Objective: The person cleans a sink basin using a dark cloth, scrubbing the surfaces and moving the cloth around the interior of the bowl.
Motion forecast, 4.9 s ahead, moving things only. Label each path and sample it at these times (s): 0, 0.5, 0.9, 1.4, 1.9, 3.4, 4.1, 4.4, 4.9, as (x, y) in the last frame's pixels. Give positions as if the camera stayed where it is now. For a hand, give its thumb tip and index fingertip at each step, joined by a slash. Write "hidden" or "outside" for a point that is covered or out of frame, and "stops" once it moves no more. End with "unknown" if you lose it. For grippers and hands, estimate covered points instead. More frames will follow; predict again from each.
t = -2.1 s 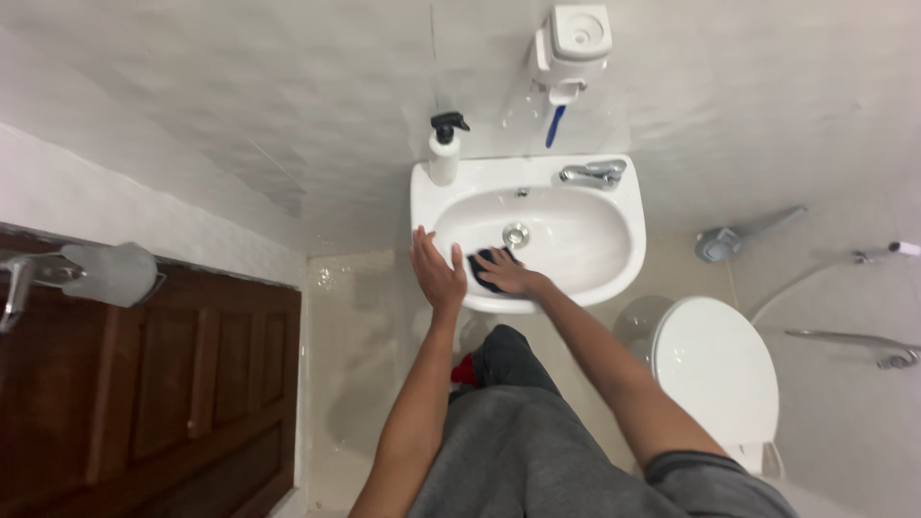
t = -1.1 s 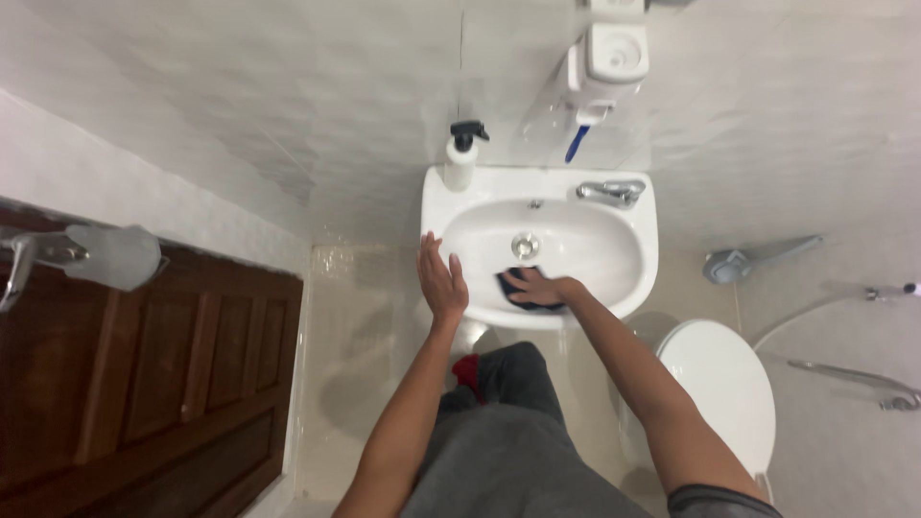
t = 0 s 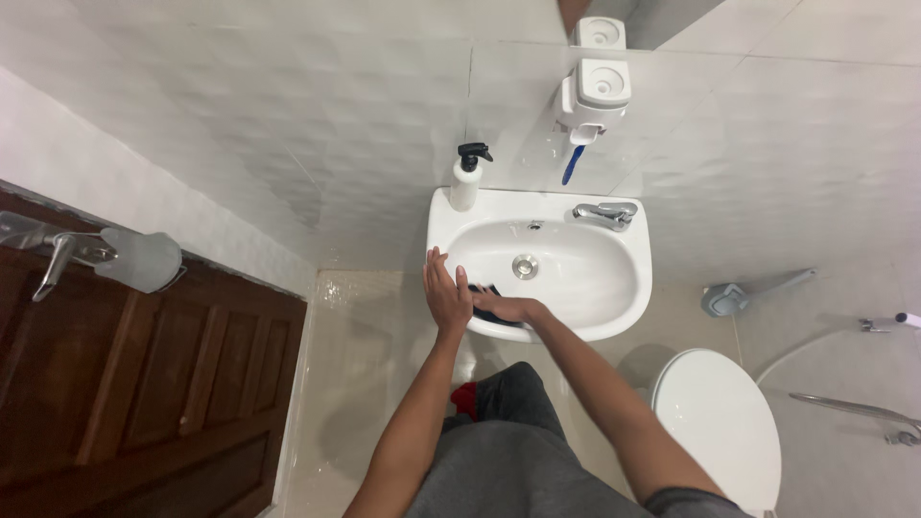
dark cleaning cloth: (492, 305) (486, 299) (522, 292) (509, 298) (547, 302) (542, 287) (545, 250) (513, 300) (503, 277)
left hand: (460, 265)/(447, 253) (452, 264)/(447, 251) (451, 263)/(446, 248) (453, 257)/(437, 242) (467, 262)/(447, 245) (512, 282)/(490, 260) (514, 286)/(490, 261) (511, 285)/(491, 260) (510, 278)/(487, 255)
right hand: (473, 299)/(463, 288) (469, 297)/(459, 283) (514, 297)/(506, 278) (499, 304)/(488, 288) (536, 304)/(532, 300) (529, 301)/(540, 301) (524, 270)/(525, 247) (505, 303)/(516, 311) (489, 298)/(478, 292)

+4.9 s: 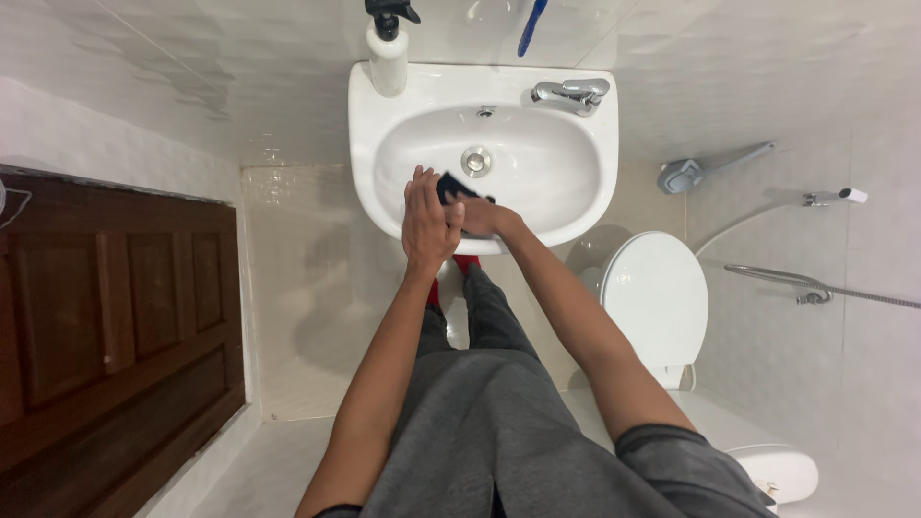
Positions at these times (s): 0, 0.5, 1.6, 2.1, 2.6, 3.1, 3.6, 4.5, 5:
dark cleaning cloth: (460, 193) (485, 159) (494, 220) (466, 171) (521, 187) (534, 190) (543, 203) (558, 159) (503, 214)
left hand: (461, 201)/(435, 173) (462, 201)/(435, 172) (462, 207)/(433, 175) (462, 206)/(433, 174) (457, 199)/(429, 171) (462, 178)/(441, 162) (482, 179)/(465, 169) (527, 181)/(510, 172) (505, 177)/(490, 168)
right hand: (444, 218)/(434, 210) (458, 180)/(465, 158) (479, 210)/(493, 217) (448, 188)/(443, 175) (497, 197)/(505, 183) (509, 206)/(517, 196) (514, 215)/(525, 211) (541, 196)/(547, 174) (481, 230)/(474, 219)

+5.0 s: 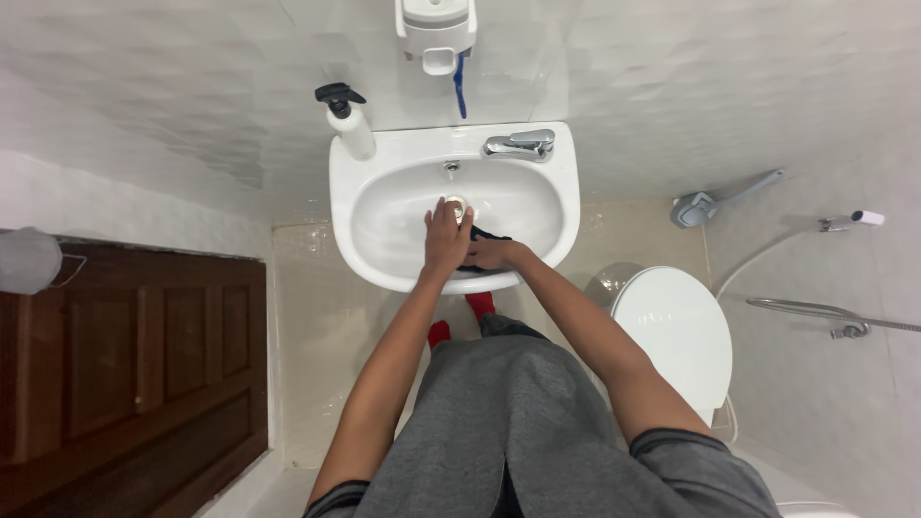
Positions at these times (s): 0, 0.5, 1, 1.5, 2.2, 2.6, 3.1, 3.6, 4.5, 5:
dark cleaning cloth: (484, 248) (474, 209) (371, 206) (419, 189) (454, 228) (466, 219) (444, 216) (442, 230) (394, 241) (363, 229)
left hand: (471, 213)/(460, 206) (448, 226)/(433, 212) (365, 225)/(348, 207) (362, 225)/(347, 205) (381, 221)/(366, 205) (384, 223)/(364, 207) (373, 225)/(359, 205) (365, 228)/(355, 206) (343, 228)/(346, 214) (348, 230)/(350, 220)
right hand: (461, 264)/(458, 255) (461, 240)/(459, 208) (363, 231)/(380, 195) (396, 198)/(414, 168) (462, 250)/(449, 226) (455, 232)/(460, 213) (432, 225)/(436, 205) (445, 241)/(439, 223) (398, 252)/(401, 239) (379, 233)/(374, 214)

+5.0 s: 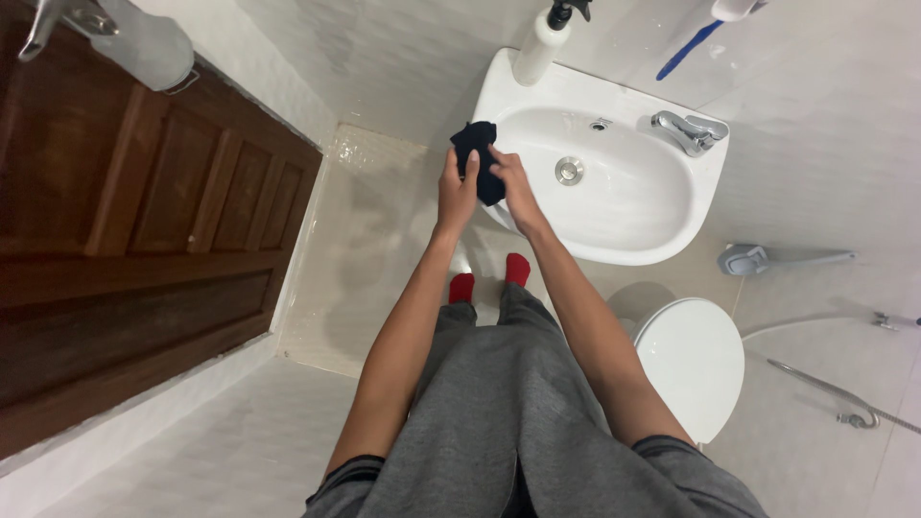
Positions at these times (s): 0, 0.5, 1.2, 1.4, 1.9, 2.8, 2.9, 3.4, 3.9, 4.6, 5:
dark cleaning cloth: (479, 160) (471, 155) (475, 152) (475, 158) (493, 164) (494, 151) (492, 147) (487, 158) (503, 175) (429, 150) (432, 169)
left hand: (473, 154)/(471, 145) (448, 138)/(461, 136) (479, 155)/(469, 134) (472, 150)/(468, 142) (455, 131)/(478, 128) (465, 135)/(472, 136) (462, 130)/(471, 127) (458, 122)/(469, 112) (504, 181)/(466, 114) (422, 147)/(415, 124) (401, 152)/(385, 146)
right hand: (493, 170)/(490, 149) (482, 196)/(484, 153) (527, 151)/(495, 144) (541, 145)/(516, 150) (520, 147)/(514, 136) (517, 129)/(518, 138) (523, 130)/(524, 142) (492, 172)/(494, 164) (514, 143)/(513, 135) (447, 155)/(450, 154) (437, 121)/(441, 129)

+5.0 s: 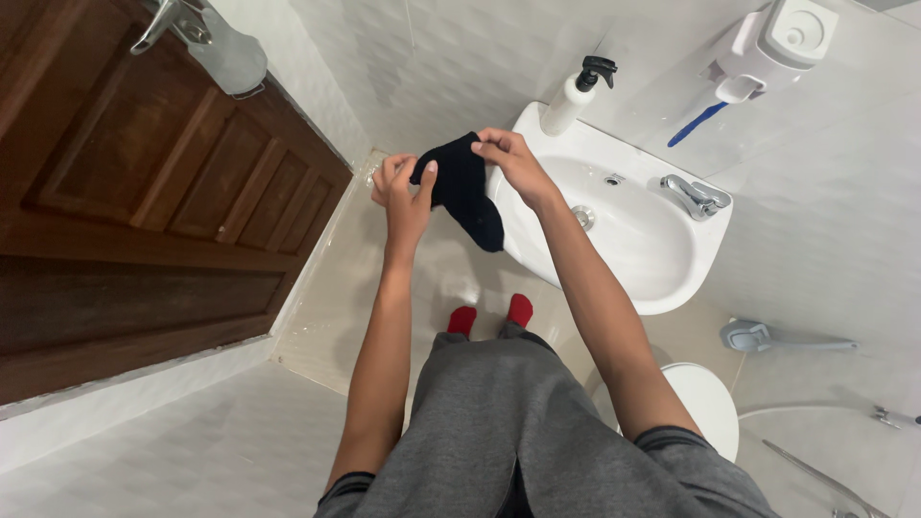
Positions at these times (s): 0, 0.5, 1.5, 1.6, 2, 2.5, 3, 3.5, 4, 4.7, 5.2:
dark cleaning cloth: (460, 187) (501, 197) (493, 175) (497, 177) (508, 146) (507, 169) (499, 152) (488, 197) (486, 169) (476, 216) (501, 226)
white spray bottle with black trigger: (574, 98) (574, 98) (567, 98) (590, 113) (614, 148) (593, 133) (572, 120) (571, 106) stops
left hand: (436, 167)/(422, 161) (508, 212)/(502, 210) (509, 180)/(488, 128) (507, 181)/(487, 127) (528, 151)/(532, 116) (511, 188)/(486, 141) (512, 170)/(500, 103) (489, 198)/(480, 187) (483, 177)/(471, 158) (446, 205)/(446, 194) (495, 216)/(489, 203)
right hand: (474, 146)/(476, 154) (533, 196)/(528, 196) (526, 131)/(551, 121) (542, 138)/(569, 124) (571, 165)/(592, 158) (558, 149)/(583, 142) (544, 142)/(565, 126) (551, 135)/(589, 123) (505, 199)/(514, 196) (466, 233)/(488, 219) (491, 251)/(502, 235)

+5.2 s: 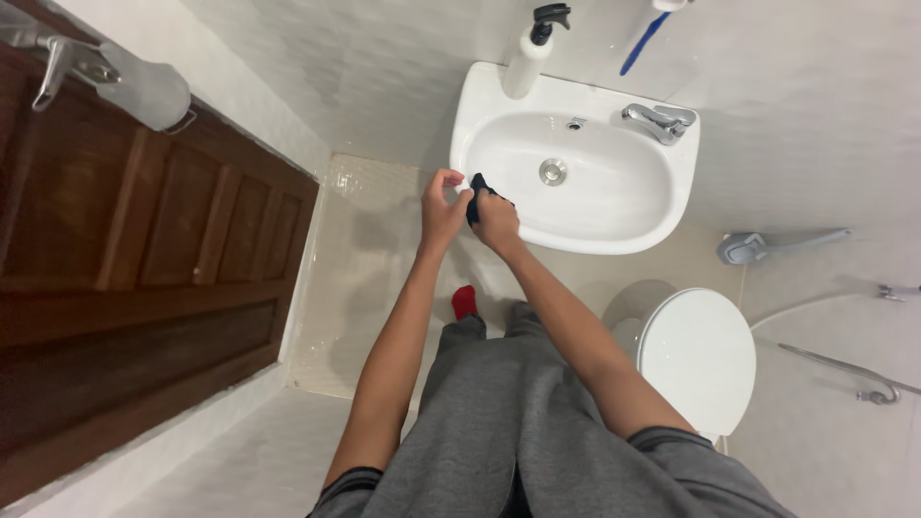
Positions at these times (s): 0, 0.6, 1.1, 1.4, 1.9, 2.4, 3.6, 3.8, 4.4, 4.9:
dark cleaning cloth: (481, 197) (556, 249) (623, 238) (629, 228) (630, 176) (617, 212) (517, 175) (492, 185) (509, 178) (493, 132)
left hand: (469, 191)/(459, 180) (556, 225)/(559, 227) (612, 226)/(593, 233) (609, 212)/(606, 221) (610, 190)/(605, 193) (592, 200)/(590, 199) (474, 164)/(446, 144) (466, 165)/(441, 142) (453, 164)/(436, 141) (451, 167)/(430, 143)
right hand: (478, 225)/(484, 205) (566, 252)/(561, 233) (629, 247)/(637, 254) (626, 223)/(630, 225) (617, 180)/(659, 156) (608, 218)/(657, 177) (490, 210)/(508, 169) (489, 224)/(484, 188) (499, 223)/(494, 183) (472, 117)/(482, 138)

